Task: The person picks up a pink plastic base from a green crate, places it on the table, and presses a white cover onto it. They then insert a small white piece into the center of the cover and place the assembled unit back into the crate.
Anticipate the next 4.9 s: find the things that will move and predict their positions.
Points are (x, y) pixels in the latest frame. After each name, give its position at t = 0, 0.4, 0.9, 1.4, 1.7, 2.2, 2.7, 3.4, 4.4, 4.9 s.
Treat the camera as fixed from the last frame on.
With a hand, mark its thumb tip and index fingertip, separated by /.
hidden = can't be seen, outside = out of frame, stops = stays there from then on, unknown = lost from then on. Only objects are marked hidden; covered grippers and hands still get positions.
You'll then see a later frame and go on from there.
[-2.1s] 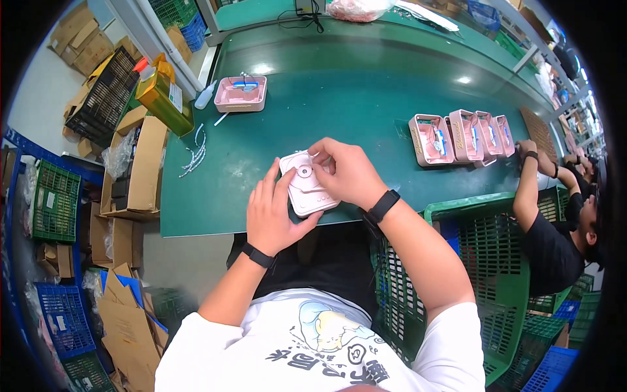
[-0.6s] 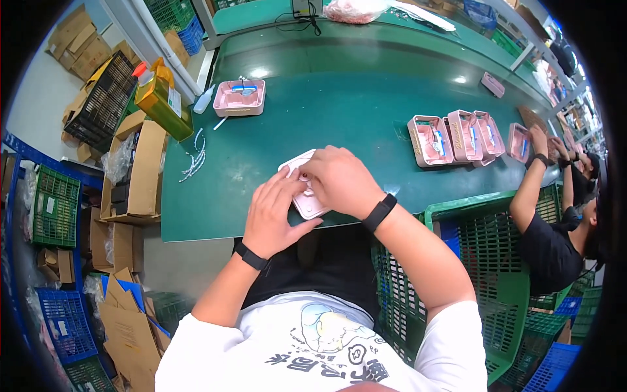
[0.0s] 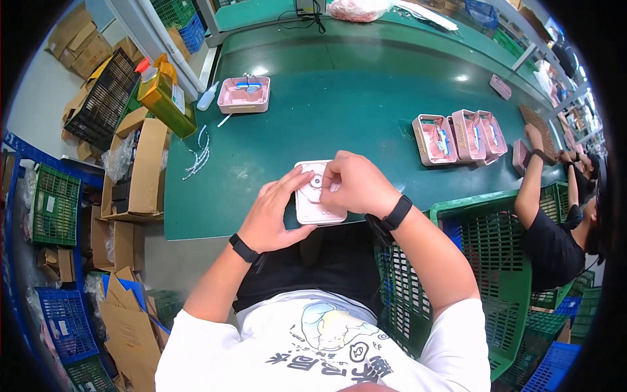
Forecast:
pink plastic record-player housing: (319, 192) (321, 192) (323, 191) (313, 188) (308, 193) (305, 194) (296, 178) (443, 133) stops
pink plastic record-player housing: hidden hidden hidden hidden hidden hidden hidden (473, 329) (449, 334) (450, 334)
left hand: (311, 226)/(308, 172) (309, 223)/(319, 186) (311, 217)/(320, 183) (308, 195)/(306, 191) (309, 193)/(306, 181) (301, 213)/(308, 176) (263, 162)/(300, 162) (320, 215)/(323, 202) (329, 212)/(320, 198) (328, 211)/(321, 202)
right hand: (326, 195)/(334, 184) (331, 189)/(333, 177) (330, 185)/(337, 175) (324, 192)/(338, 187) (325, 193)/(338, 188) (321, 188)/(329, 174) (313, 191)/(315, 138) (481, 173)/(486, 189) (442, 325)/(447, 324) (449, 322)/(451, 321)

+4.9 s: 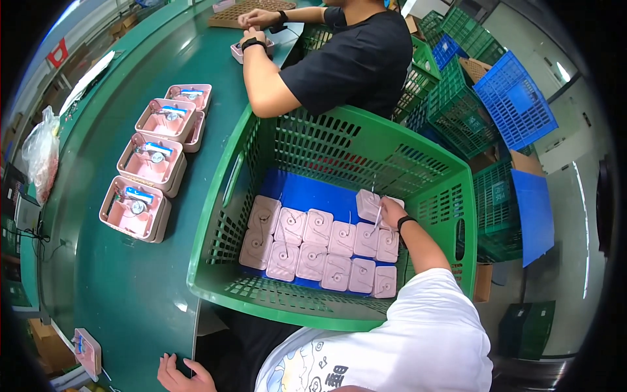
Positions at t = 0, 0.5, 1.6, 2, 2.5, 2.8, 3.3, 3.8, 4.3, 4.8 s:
pink plastic record-player housing: (368, 206) (344, 205) outside stops
pink plastic record-player housing: (393, 211) (375, 221) (136, 366) (144, 381) stops
pink plastic record-player housing: (290, 226) (290, 226) (290, 226) (290, 226) (290, 226) (292, 221) (289, 215) (293, 205) (290, 216) (299, 205)
pink plastic record-player housing: (317, 227) (317, 227) (317, 227) (317, 227) (317, 227) (317, 227) (315, 218) (316, 217) (327, 216) (345, 215)
left hand: (180, 359)/(173, 358) (180, 361)/(171, 358) (200, 351)/(188, 345) (205, 357)/(198, 360) (195, 358)/(201, 375) (196, 360)/(204, 377) (193, 364)/(203, 380) (193, 363)/(203, 379) (195, 361)/(204, 376) (199, 356)/(200, 371)
right hand: (379, 209)/(379, 206) (355, 204)/(359, 205) outside/(141, 390) (175, 371)/(174, 359) (297, 232)/(297, 222) (292, 227)/(295, 218) (294, 220)/(294, 214) (278, 208)/(283, 200) (279, 203)/(282, 195) (328, 193)/(331, 187)

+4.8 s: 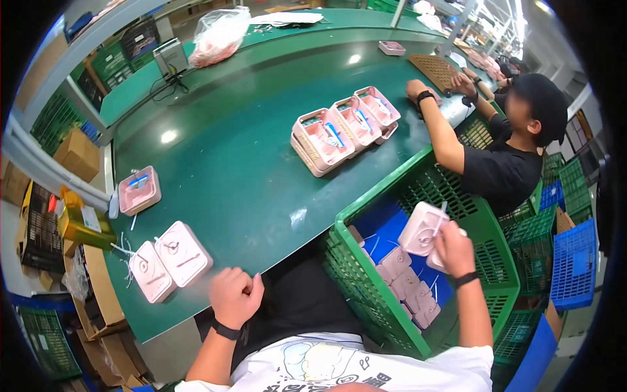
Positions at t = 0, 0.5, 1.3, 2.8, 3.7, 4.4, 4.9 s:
pink plastic record-player housing: (423, 228) (203, 295) (212, 294) (238, 213) stops
pink plastic record-player housing: (443, 255) (249, 242) (192, 243) stops
left hand: (255, 277)/(244, 290) (226, 292)/(214, 258) (194, 270)/(212, 252) (235, 205)/(239, 193) stops
right hand: (436, 237)/(440, 234) (255, 262)/(247, 255) (220, 249)/(211, 233) (258, 192)/(258, 185) (255, 203)/(254, 197) (256, 198)/(255, 187) (253, 194)/(254, 184)

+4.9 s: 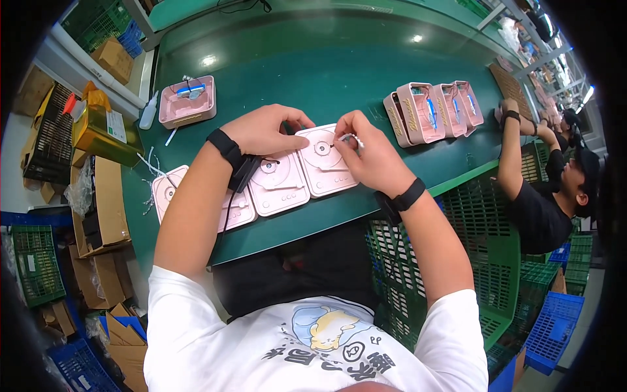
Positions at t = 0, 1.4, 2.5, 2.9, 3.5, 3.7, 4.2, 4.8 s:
left hand: (306, 145)/(308, 133) (318, 139)/(316, 123) (309, 149)/(304, 145) (311, 161)/(315, 133) (312, 193)/(321, 127) (309, 191)/(319, 137) (308, 190)/(317, 149) (310, 191)/(317, 148)
right hand: (335, 142)/(340, 131) (333, 143)/(330, 124) (332, 151)/(320, 144) (325, 154)/(327, 150) (328, 154)/(335, 151) (336, 151)/(340, 144) (331, 154)/(333, 146) (332, 150)/(333, 141)

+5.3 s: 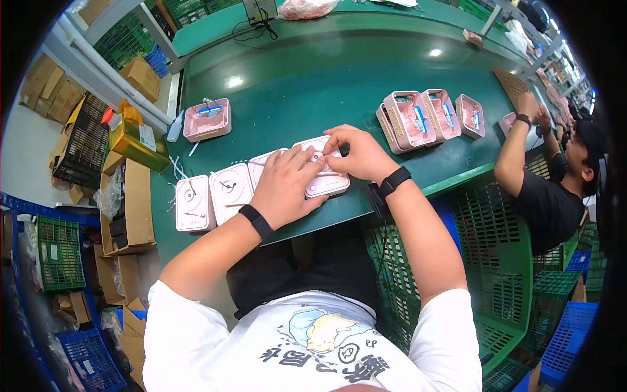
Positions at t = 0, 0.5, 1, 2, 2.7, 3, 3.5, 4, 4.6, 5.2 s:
pink plastic record-player housing: (322, 168) (330, 153) (334, 151) (330, 153) (333, 152) (334, 152) (327, 149) (337, 149) (330, 122) (340, 141)
pink plastic record-player housing: (270, 175) (270, 175) (270, 175) (270, 175) (270, 175) (270, 175) (270, 175) (270, 175) (270, 175) (278, 186)
left hand: (319, 197)/(321, 159) (322, 154)/(331, 141) (329, 149)/(329, 144) (330, 149)/(330, 144) (331, 148)/(327, 147) (331, 148)/(327, 147) (335, 146)/(328, 127) (331, 166)/(325, 125) (309, 103)/(326, 115) (279, 200)/(273, 176)
right hand: (327, 162)/(329, 154) (344, 145)/(356, 145) (347, 135)/(353, 143) (346, 138)/(352, 144) (346, 138)/(353, 145) (346, 138)/(352, 145) (345, 136)/(352, 141) (346, 133)/(351, 139) (324, 142)/(352, 93) (330, 160)/(361, 140)

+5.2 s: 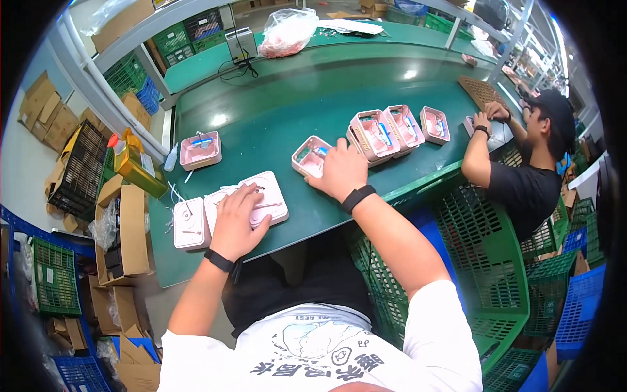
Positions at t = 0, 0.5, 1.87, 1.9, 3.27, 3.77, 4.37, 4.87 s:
pink plastic record-player housing: (315, 159) (343, 146) (384, 133) stops
pink plastic record-player housing: (264, 199) (262, 197) (276, 213) stops
left hand: (266, 217)/(260, 196) (266, 219)/(259, 197) (286, 243)/(272, 222) (287, 243)/(272, 222) (286, 242)/(271, 220) (286, 241)/(272, 221) (274, 215)/(263, 197) (263, 219)/(254, 219)
right hand: (309, 178)/(335, 159) (333, 161)/(354, 151) (288, 197)/(288, 189) (288, 197)/(289, 189) (289, 204)/(289, 200) (288, 202)/(288, 197) (280, 200)/(276, 185) (288, 204)/(274, 196)

